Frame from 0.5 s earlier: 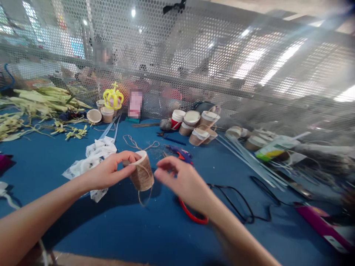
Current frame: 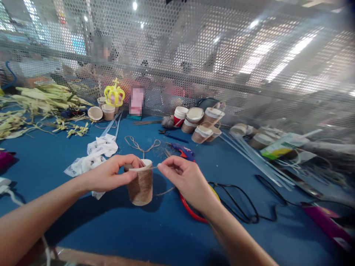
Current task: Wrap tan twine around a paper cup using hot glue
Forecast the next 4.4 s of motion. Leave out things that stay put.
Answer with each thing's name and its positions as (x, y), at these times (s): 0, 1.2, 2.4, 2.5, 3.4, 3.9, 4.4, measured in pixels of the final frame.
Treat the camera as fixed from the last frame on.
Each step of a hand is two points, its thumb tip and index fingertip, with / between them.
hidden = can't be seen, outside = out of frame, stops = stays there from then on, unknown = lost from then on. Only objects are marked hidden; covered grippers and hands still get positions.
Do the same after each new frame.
twine-wrapped paper cup: (140, 183) (146, 190) (142, 186) (142, 185) (137, 163) (138, 168) (144, 165)
tan twine strand: (164, 185) (169, 207) (160, 201) (160, 201) (138, 190) (152, 198) (151, 194)
left hand: (136, 172)/(134, 178) (139, 179)/(142, 173) (145, 179)/(142, 181) (148, 180)/(144, 181) (136, 160)/(133, 164) (133, 169)/(129, 173) (138, 165)/(134, 170)
right hand: (159, 165)/(161, 172) (158, 175)/(159, 182) (152, 174)/(150, 178) (152, 175)/(150, 180) (138, 208)/(135, 214) (172, 182)/(172, 197) (184, 155)/(185, 154)

